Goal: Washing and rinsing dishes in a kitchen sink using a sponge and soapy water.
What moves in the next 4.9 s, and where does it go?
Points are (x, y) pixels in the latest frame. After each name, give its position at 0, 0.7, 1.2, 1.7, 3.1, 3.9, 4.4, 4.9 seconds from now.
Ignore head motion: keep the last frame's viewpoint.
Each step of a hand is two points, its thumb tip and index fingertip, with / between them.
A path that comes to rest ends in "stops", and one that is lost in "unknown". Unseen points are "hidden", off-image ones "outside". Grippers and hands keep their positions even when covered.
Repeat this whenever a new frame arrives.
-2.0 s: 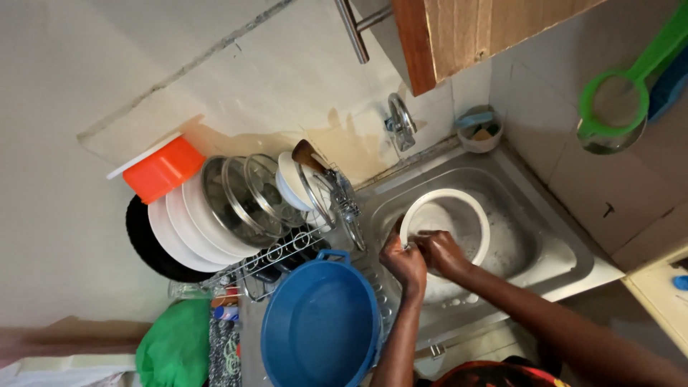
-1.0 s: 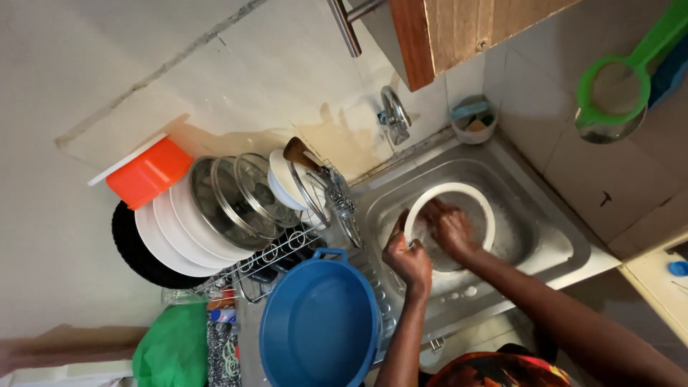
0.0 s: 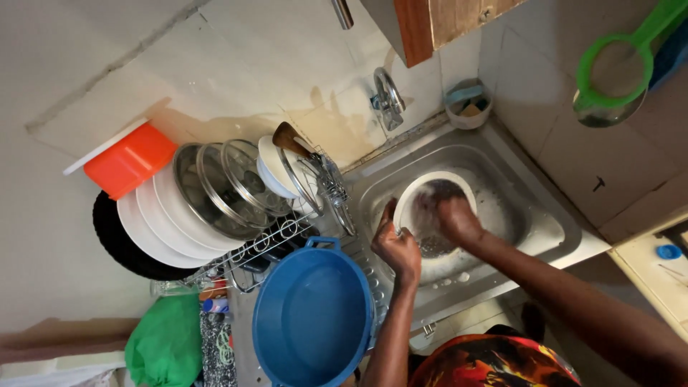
round aluminium pot: (435, 215) (434, 210) (430, 205) (434, 214) (428, 224) (436, 227) (449, 230) (443, 214)
small pink soapy sponge: (426, 202) (409, 218) (420, 194) (431, 202) (439, 245) (441, 184) (447, 196) (465, 175)
left hand: (406, 228)/(400, 200) (403, 221)/(398, 196) (401, 212)/(396, 199) (405, 211)/(399, 203) (402, 214)/(394, 208) (415, 219)/(406, 217) (432, 219)/(425, 224) (421, 224)/(414, 219)
right hand: (435, 210)/(438, 216) (419, 233)/(421, 228) (420, 218)/(420, 217) (411, 230)/(411, 227) (438, 252)/(425, 242) (437, 189)/(434, 180) (446, 199)/(442, 185) (461, 186)/(469, 169)

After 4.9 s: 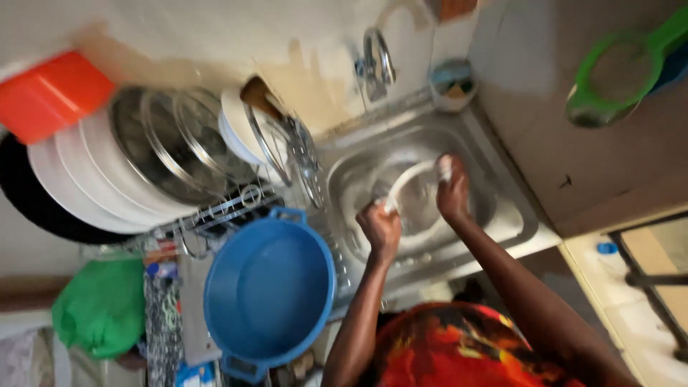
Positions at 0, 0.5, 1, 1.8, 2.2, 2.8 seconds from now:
round aluminium pot: (417, 204) (394, 200) (397, 189) (412, 207) (404, 204) (391, 204)
small pink soapy sponge: (444, 168) (434, 172) (438, 194) (379, 212) (395, 190) (394, 200)
left hand: (394, 212)/(389, 207) (365, 198)/(358, 198) (369, 184)/(366, 181) (385, 210)/(379, 200) (375, 211)/(372, 189) (368, 206)/(363, 189)
right hand: (438, 177)/(449, 161) (433, 179)/(434, 161) (440, 192)/(440, 186) (389, 221)/(387, 208) (393, 213)/(387, 198) (384, 218)/(379, 214)

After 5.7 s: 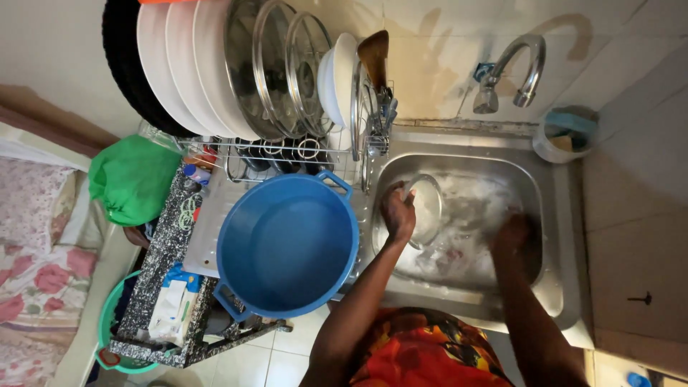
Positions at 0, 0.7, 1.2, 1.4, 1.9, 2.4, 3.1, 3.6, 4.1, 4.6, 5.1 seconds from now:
round aluminium pot: (421, 211) (444, 213) (441, 208) (421, 208) (440, 209) (431, 203) (456, 201) (451, 210) (471, 224) (438, 204) (276, 214)
left hand: (415, 191)/(405, 187) (413, 202)/(415, 206) (420, 190)/(419, 201) (405, 186)/(407, 199) (442, 187)/(426, 182) (418, 182)/(415, 187) (447, 199)/(445, 200) (414, 195)/(425, 205) (461, 258)/(470, 263) (327, 194)/(332, 200) (229, 212)/(258, 221)
right hand: (503, 221)/(505, 222) (441, 228)/(441, 230) (490, 175)/(480, 176) (507, 207)/(504, 212) (449, 181)/(442, 184) (499, 217)/(495, 214) (478, 190)/(483, 187) (491, 207)/(490, 206) (502, 223)/(501, 221) (471, 208)/(478, 221) (305, 212)/(283, 189)

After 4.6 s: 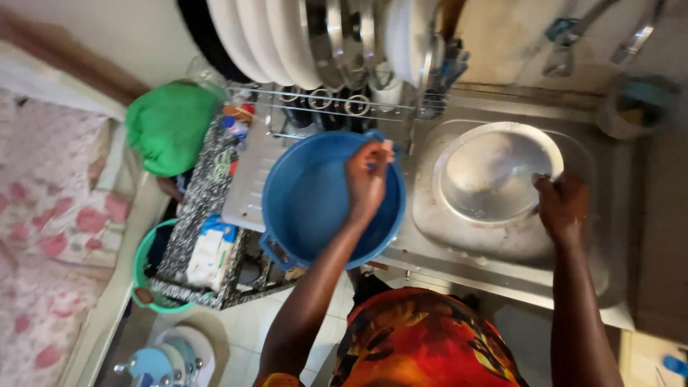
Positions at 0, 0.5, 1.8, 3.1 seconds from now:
round aluminium pot: (498, 173) (329, 169) (343, 198) (353, 205)
left hand: (389, 150)/(392, 158) (281, 164)/(305, 176) (323, 163)/(325, 158) (327, 173)/(329, 161)
right hand: (537, 179)/(541, 193) (364, 168)/(345, 142) (337, 183)/(338, 178) (347, 201)/(339, 200)

